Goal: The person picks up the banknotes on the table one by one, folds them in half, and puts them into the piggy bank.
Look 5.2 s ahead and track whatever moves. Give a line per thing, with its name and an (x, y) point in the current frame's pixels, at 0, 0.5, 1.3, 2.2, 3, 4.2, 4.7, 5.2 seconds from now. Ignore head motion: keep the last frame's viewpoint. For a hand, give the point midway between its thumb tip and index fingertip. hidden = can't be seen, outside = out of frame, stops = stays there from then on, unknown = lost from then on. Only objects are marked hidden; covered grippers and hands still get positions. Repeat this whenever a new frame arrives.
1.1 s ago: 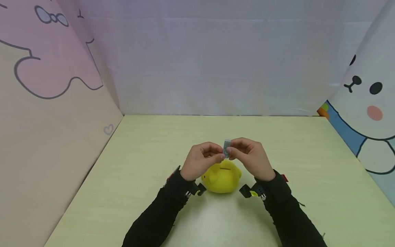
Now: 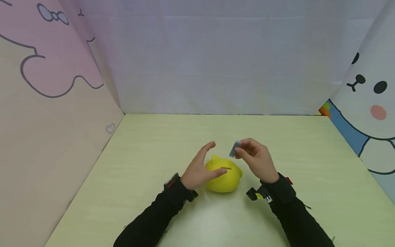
folded gray-blue banknote: (235, 149) (232, 154) (228, 159) (226, 164) (226, 164) (225, 166) (225, 167) hidden
left hand: (220, 155) (221, 164) (222, 168) stops
right hand: (235, 149) (232, 154) (228, 159) (225, 165) (225, 166) (226, 168) stops

